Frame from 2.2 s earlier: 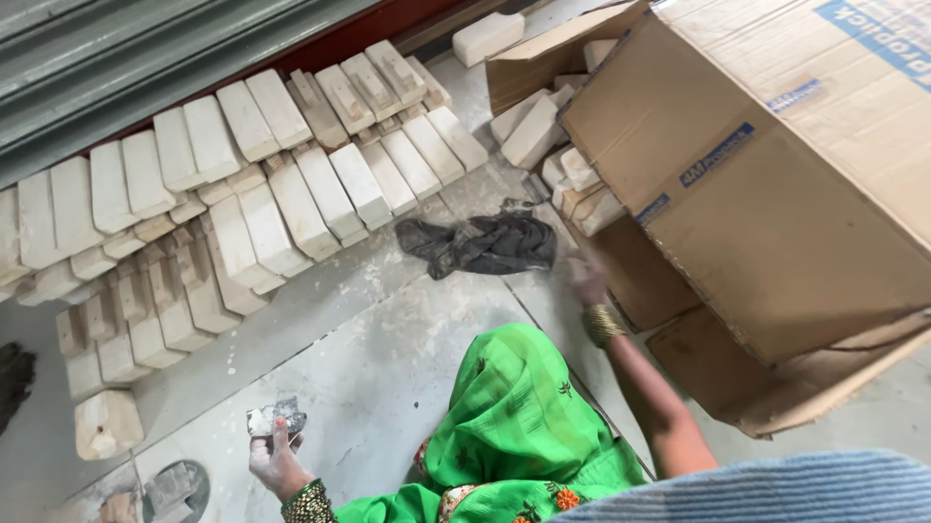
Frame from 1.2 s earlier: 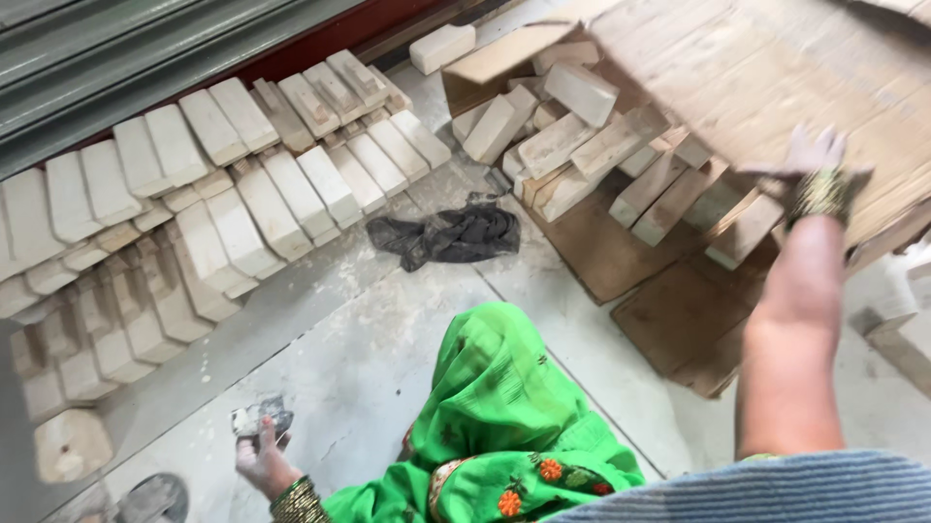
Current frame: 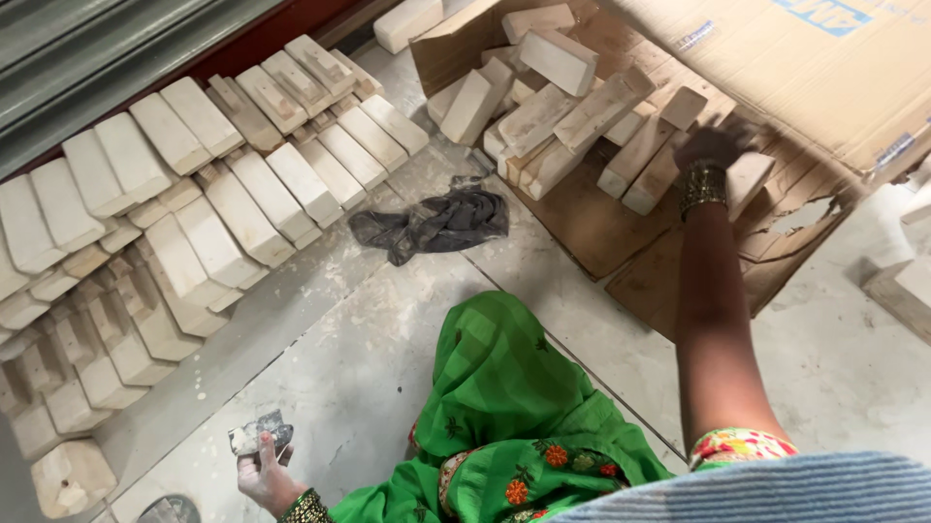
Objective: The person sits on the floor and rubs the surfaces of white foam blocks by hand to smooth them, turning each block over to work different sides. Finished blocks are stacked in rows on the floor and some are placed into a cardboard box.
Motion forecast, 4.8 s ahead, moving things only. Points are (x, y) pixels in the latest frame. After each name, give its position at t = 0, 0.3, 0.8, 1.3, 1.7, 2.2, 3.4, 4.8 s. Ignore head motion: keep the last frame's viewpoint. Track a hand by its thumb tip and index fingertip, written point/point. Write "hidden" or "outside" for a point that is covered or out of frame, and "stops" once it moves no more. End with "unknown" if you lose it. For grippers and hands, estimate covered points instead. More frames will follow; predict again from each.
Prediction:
small dark sandpaper piece: (259, 433) (271, 428) (285, 428) (314, 403) (322, 394) (295, 397) (303, 407) (387, 319)
white block with a curved end: hidden hidden hidden hidden hidden (609, 255) (347, 347) (355, 342)
off-white block: hidden hidden hidden hidden hidden (573, 209) (596, 198) (596, 198)
large brown cardboard box: (698, 116) (590, 145) stops
left hand: (265, 435)/(259, 433) (275, 426)/(267, 424) (288, 419)/(278, 423) (318, 396)/(308, 399) (324, 388)/(315, 391) (298, 394)/(292, 391) (305, 403)/(303, 401) (426, 379)/(407, 336)
right hand: (664, 145)/(703, 121) (674, 314)/(709, 312) (674, 322)/(712, 321) (675, 335)/(716, 333) (660, 316)/(702, 313) (591, 260)/(622, 247) (368, 383)/(358, 318) (381, 308)/(371, 304)

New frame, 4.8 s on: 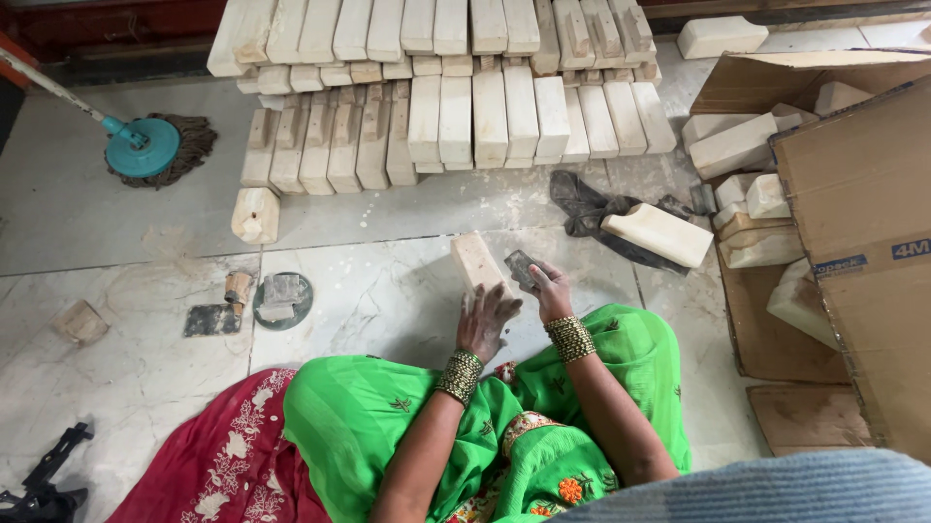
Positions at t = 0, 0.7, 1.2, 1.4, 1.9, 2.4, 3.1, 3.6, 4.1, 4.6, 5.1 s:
small dark sandpaper piece: (522, 269) hidden hidden hidden hidden hidden (542, 241) (529, 245) (441, 295) (447, 296) (450, 294)
white block with a curved end: (479, 267) (482, 277) (480, 280) (485, 276) (487, 276) (487, 274) (463, 237) (448, 260) (471, 277) stops
left hand: (508, 338)/(523, 294) (453, 300)/(444, 282) (473, 322)/(446, 289) (465, 310)/(445, 284) (466, 303)/(446, 271) (473, 315)/(444, 287) (476, 255)/(452, 209) (455, 263)/(427, 221) (460, 295)/(435, 259) (466, 301)/(435, 266) (462, 301)/(433, 268)
right hand: (526, 256)/(518, 248) (490, 308)/(467, 278) (510, 265)/(497, 234) (473, 306)/(456, 280) (466, 309)/(444, 285) (469, 300)/(450, 276) (553, 255)/(540, 220) (539, 254)/(527, 225) (464, 314)/(438, 284) (474, 315)/(450, 281) (487, 317)/(455, 282)

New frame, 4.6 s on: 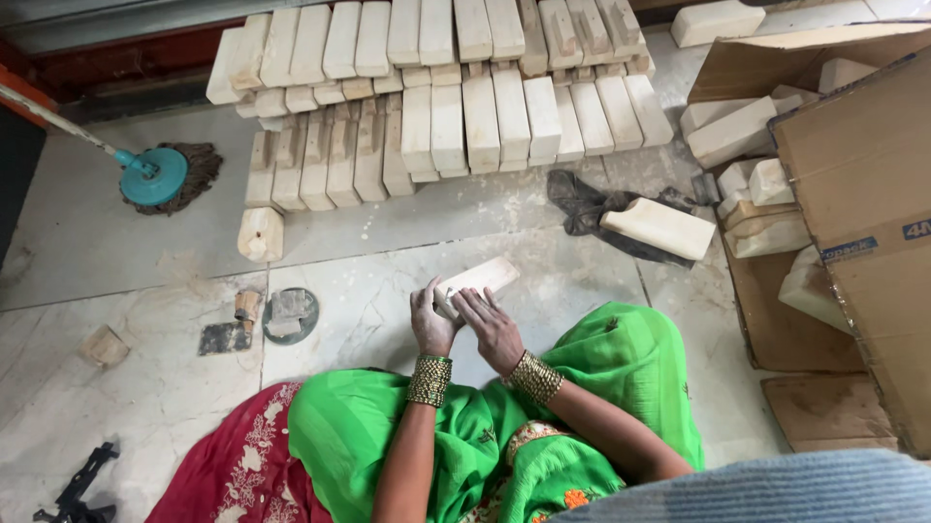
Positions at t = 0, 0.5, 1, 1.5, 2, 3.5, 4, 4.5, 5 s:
small dark sandpaper piece: (451, 302) (455, 300) (461, 289) (465, 289) (468, 282) (484, 284) (479, 284) (473, 285) (468, 285)
white block with a curved end: (476, 283) (473, 283) (468, 285) (467, 286) (469, 287) (478, 285) (491, 288) (482, 284) (494, 291)
left hand: (472, 307)/(438, 273) (468, 306)/(437, 275) (465, 302)/(427, 287) (462, 302)/(423, 289) (463, 298)/(429, 300) (486, 313)/(436, 265) (483, 298)/(455, 273) (481, 301)/(449, 275) (485, 305)/(459, 276)
right hand: (479, 319)/(452, 288) (492, 321)/(458, 288) (489, 312)/(466, 277) (490, 311)/(464, 277) (485, 303)/(462, 268) (499, 293)/(477, 270) (488, 307)/(463, 288) (488, 316)/(464, 291) (487, 314)/(466, 287)

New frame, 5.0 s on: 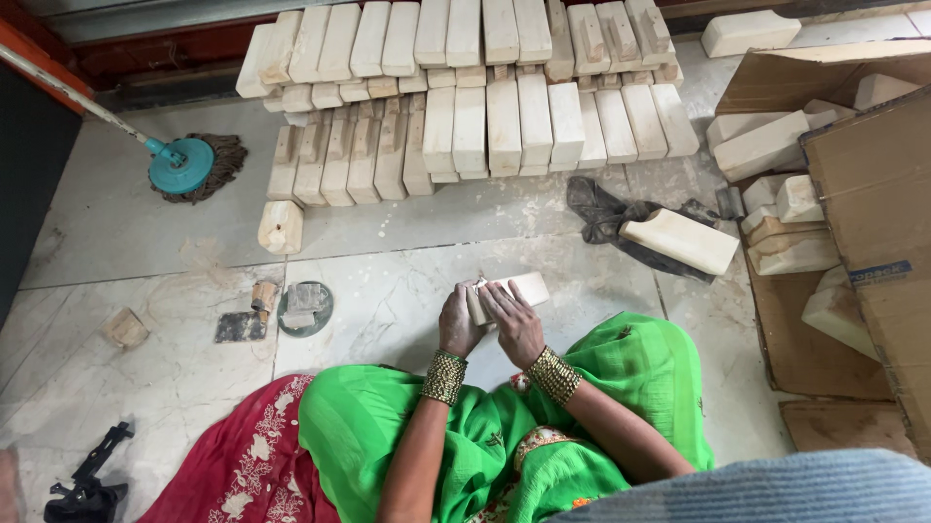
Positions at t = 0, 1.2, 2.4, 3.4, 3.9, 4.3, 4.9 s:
small dark sandpaper piece: (482, 288) hidden hidden (506, 297) (503, 290) (500, 284) (538, 288)
white block with a curved end: (508, 295) (497, 295) (496, 295) (491, 293) (490, 293) (499, 293) (485, 285)
left hand: (497, 309)/(473, 278) (489, 317)/(460, 281) (488, 319)/(463, 281) (486, 318)/(452, 279) (484, 317)/(454, 279) (488, 315)/(463, 278) (478, 302)/(440, 263)
right hand: (500, 318)/(480, 289) (512, 311)/(480, 276) (535, 293)/(516, 261) (525, 310)/(506, 276) (524, 298)/(502, 263) (522, 297)/(500, 263) (538, 280)/(536, 277)

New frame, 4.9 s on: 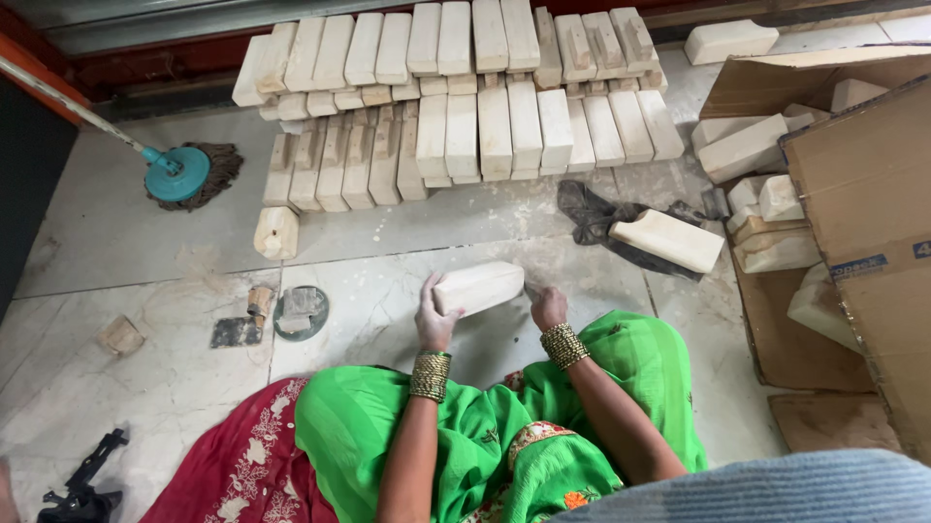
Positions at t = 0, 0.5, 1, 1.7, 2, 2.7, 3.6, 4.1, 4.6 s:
small dark sandpaper piece: (531, 291) (460, 302) (465, 292) hidden hidden hidden (475, 297) (535, 274) (520, 275)
left hand: (472, 305)/(435, 267) (476, 305)/(461, 281) (470, 310)/(448, 293) (472, 311)/(443, 302) (471, 312)/(443, 301) (470, 312)/(443, 299) (466, 307)/(445, 300) (478, 313)/(433, 281) (483, 312)/(444, 276)
right hand: (531, 282)/(529, 280) (489, 312)/(464, 286) (484, 317)/(464, 286) (509, 299)/(490, 267) (506, 304)/(485, 271) (514, 301)/(490, 264) (496, 312)/(470, 280) (531, 262)/(536, 241) (504, 287)/(519, 250)

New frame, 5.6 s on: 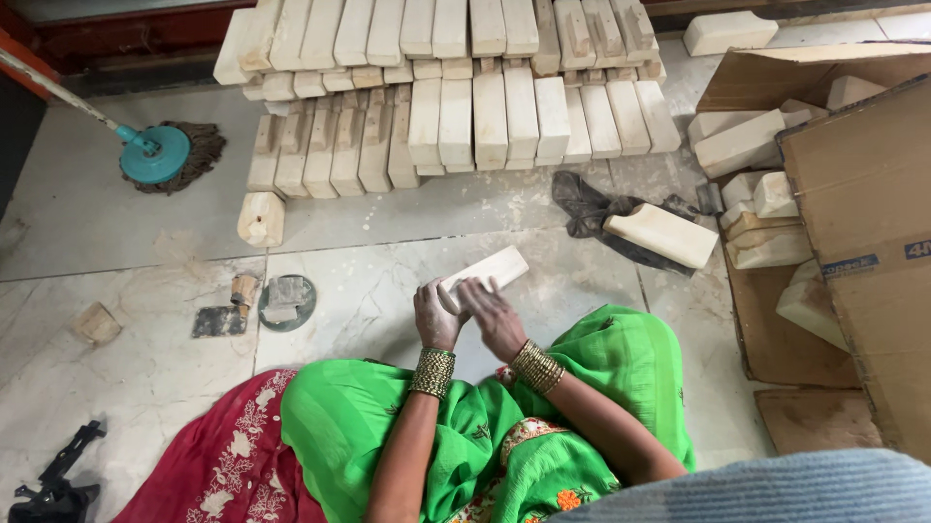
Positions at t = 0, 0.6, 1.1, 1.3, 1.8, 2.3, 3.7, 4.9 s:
small dark sandpaper piece: (458, 292) (551, 251) (543, 253) (538, 259) (478, 277) hidden hidden hidden
white block with a curved end: (484, 278) (476, 243) (456, 252) (452, 258) (466, 287) (478, 285) stops
left hand: (474, 298)/(443, 272) (495, 263)/(472, 217) (474, 263)/(448, 221) (465, 264)/(434, 224) (472, 305)/(433, 266) (482, 305)/(445, 269) (478, 305)/(441, 270) (482, 308)/(449, 270)
right hand: (491, 306)/(460, 268) (553, 259)/(548, 226) (546, 258)/(541, 228) (538, 252)/(533, 229) (492, 290)/(479, 268) (473, 304)/(452, 275) (505, 297)/(490, 257) (510, 292)/(491, 247)

